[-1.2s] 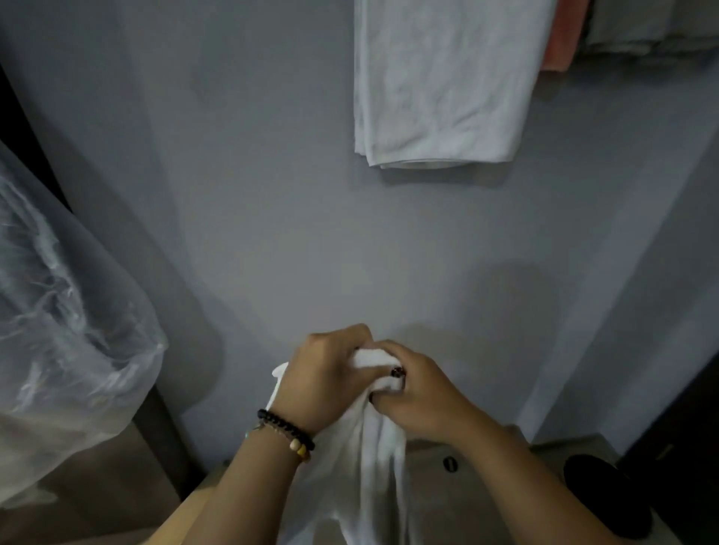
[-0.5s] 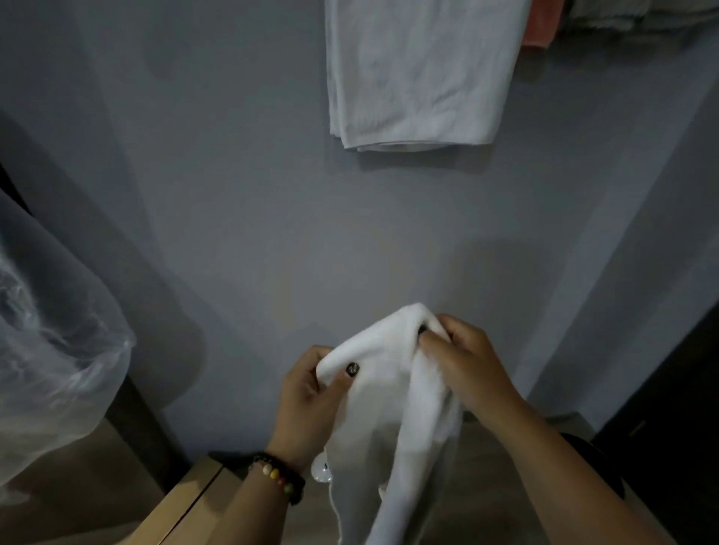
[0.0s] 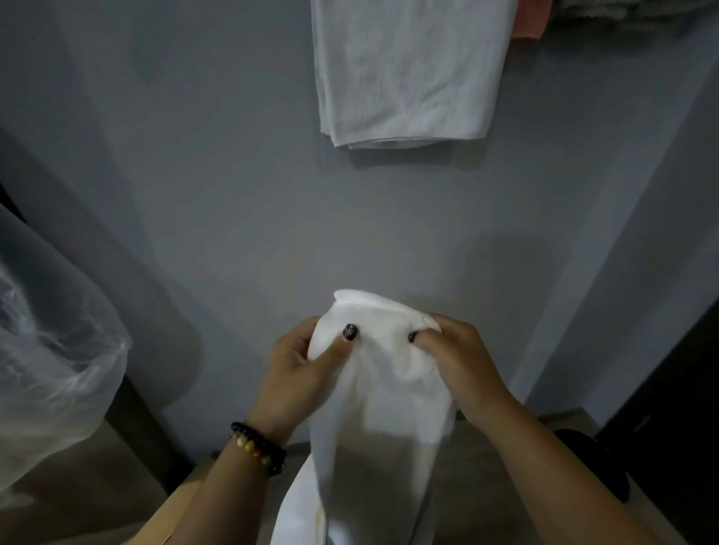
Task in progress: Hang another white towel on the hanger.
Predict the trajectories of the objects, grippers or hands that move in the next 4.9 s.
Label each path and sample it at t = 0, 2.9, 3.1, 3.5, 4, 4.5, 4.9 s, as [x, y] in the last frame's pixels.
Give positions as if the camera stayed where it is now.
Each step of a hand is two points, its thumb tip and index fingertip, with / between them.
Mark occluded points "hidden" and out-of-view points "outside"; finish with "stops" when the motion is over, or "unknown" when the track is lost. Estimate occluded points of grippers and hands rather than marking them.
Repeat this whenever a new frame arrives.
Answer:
white towel: [376, 416] [353, 410] [354, 399] [365, 421] [404, 424] [380, 436] [397, 444]
right hand: [413, 341]/[427, 355] [382, 350]/[378, 396] [417, 334]/[438, 372] [347, 248]/[387, 297] [398, 305]/[416, 348] [451, 363]/[484, 396] [369, 269]/[416, 309]

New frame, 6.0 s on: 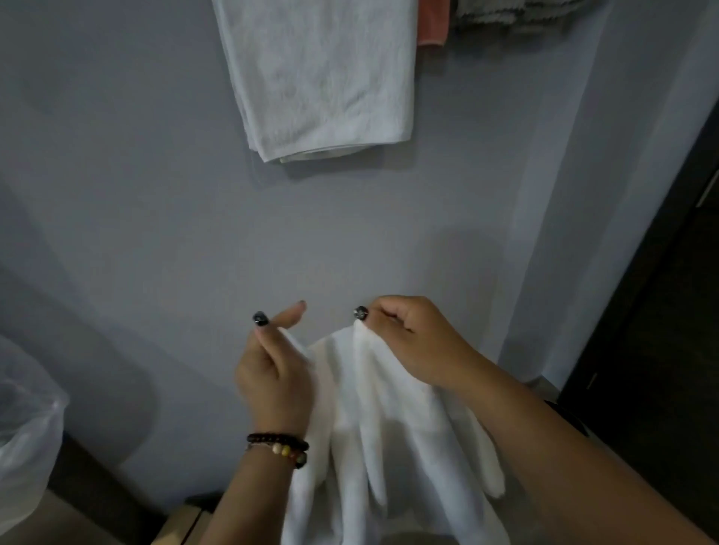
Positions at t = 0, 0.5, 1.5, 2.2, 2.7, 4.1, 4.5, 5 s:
white towel: [388, 444] [374, 429] [385, 433] [394, 476] [309, 447] [327, 457] [315, 421] [298, 378]
left hand: [255, 320]/[299, 304] [254, 311]/[292, 346] [298, 314]/[324, 357] [262, 308]/[274, 349] [295, 303]/[274, 353] [332, 322]/[307, 316] [306, 342]/[294, 325] [284, 317]/[288, 308]
right hand: [360, 308]/[389, 334] [390, 348]/[439, 349] [381, 341]/[400, 347] [433, 397]/[419, 387] [379, 346]/[387, 362] [356, 303]/[352, 302] [317, 272]/[318, 276] [276, 185]/[288, 188]

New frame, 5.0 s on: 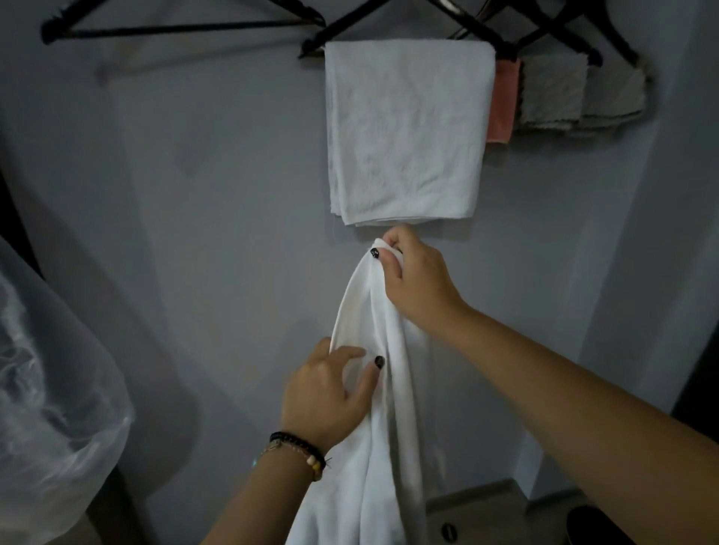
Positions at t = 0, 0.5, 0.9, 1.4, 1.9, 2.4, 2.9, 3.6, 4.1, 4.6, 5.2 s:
white towel: [380, 421] [433, 380] [464, 408] [520, 417] [492, 423] [432, 482] [403, 540] [481, 525] [460, 517] [425, 471] [425, 431]
left hand: [374, 361]/[369, 354] [400, 374]/[394, 380] [398, 394]/[382, 410] [410, 422]/[390, 450] [367, 433]/[361, 465] [428, 360]/[407, 384] [422, 471]/[399, 447] [372, 487]/[368, 492] [369, 416]/[373, 426] [306, 345]/[298, 362] [234, 385]/[225, 414]
right hand: [380, 248]/[388, 251] [429, 200]/[430, 206] [514, 235]/[513, 241] [585, 228]/[584, 234] [575, 233]/[575, 248] [444, 399]/[423, 340] [428, 441]/[442, 455] [525, 435]/[536, 447] [531, 414]/[536, 430] [531, 420]/[546, 374] [534, 333]/[569, 344]

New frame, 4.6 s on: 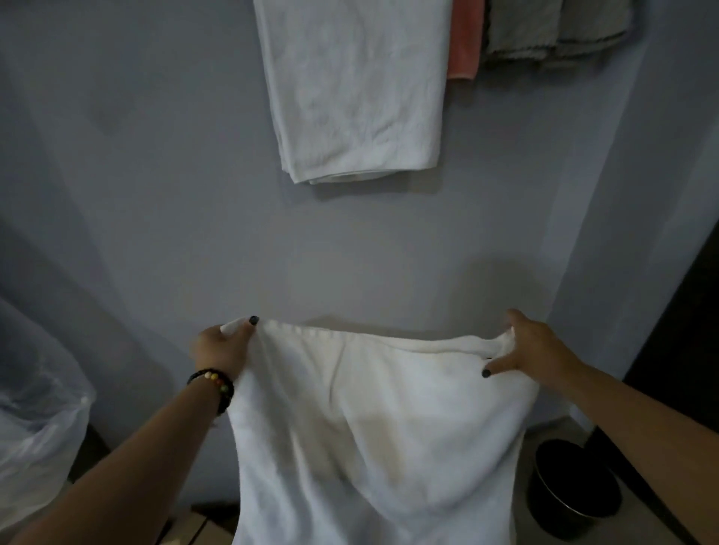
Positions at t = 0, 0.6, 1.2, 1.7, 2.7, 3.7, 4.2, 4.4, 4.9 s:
white towel: [376, 433] [378, 395] [393, 401] [426, 413] [396, 438] [414, 516] [397, 406] [374, 374] [348, 357]
left hand: [253, 316]/[247, 333] [184, 361]/[179, 389] [328, 338]/[326, 335] [414, 347]/[395, 329] [400, 305]/[387, 307] [395, 352]/[399, 367] [324, 230]/[328, 256] [290, 193]/[291, 225] [220, 153]/[210, 192]
right hand: [484, 377]/[503, 330] [491, 290]/[523, 300] [375, 280]/[406, 260] [405, 286]/[447, 268] [353, 280]/[407, 252] [401, 403]/[412, 393] [454, 377]/[455, 378] [482, 341]/[473, 343] [514, 346]/[521, 349]

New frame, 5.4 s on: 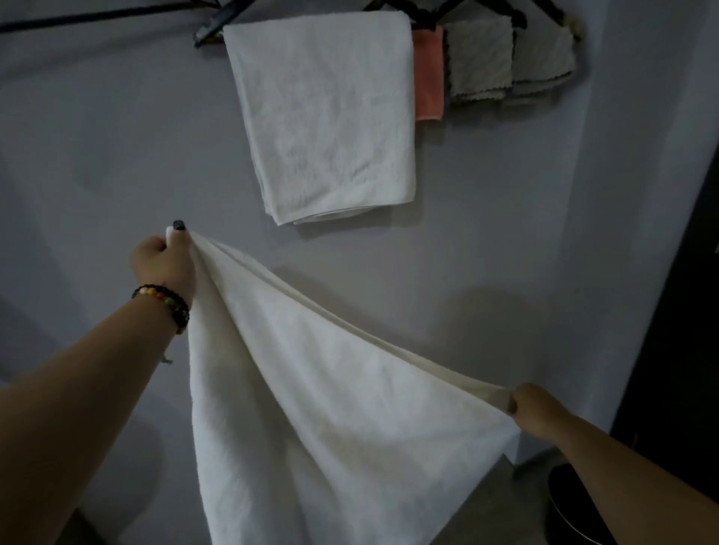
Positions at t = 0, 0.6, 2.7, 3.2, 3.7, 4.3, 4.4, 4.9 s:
white towel: [331, 421] [347, 404] [282, 231] [311, 343] [352, 432] [376, 415] [388, 419] [445, 506]
left hand: [177, 226]/[171, 258] [149, 285]/[161, 312] unknown
right hand: [512, 408]/[513, 416] [521, 347]/[543, 351] [277, 109]/[268, 90] [319, 240]/[317, 228] [361, 290]/[358, 277] [404, 301]/[398, 277] [405, 307]/[401, 285] [492, 367]/[490, 358]

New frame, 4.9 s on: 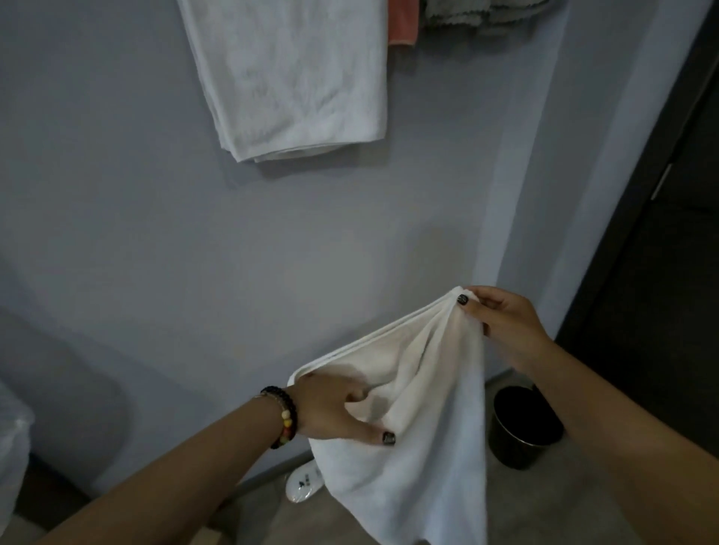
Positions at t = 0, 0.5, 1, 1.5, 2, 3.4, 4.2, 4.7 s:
white towel: [416, 421] [440, 420] [444, 426] [444, 449] [410, 439] [404, 379] [357, 440] [361, 475]
left hand: [396, 444]/[375, 403] [347, 440]/[382, 415] [379, 433]/[350, 433] [356, 455]/[344, 433] [327, 377]/[297, 358] [287, 393]/[290, 385] [258, 459]/[268, 452] [254, 482]/[244, 491]
right hand: [460, 301]/[458, 293] [485, 299]/[483, 292] [503, 294]/[502, 288] [510, 306]/[509, 296] [501, 293]/[503, 288] [452, 231]/[465, 230] [433, 328]/[437, 320] [417, 349]/[422, 343]

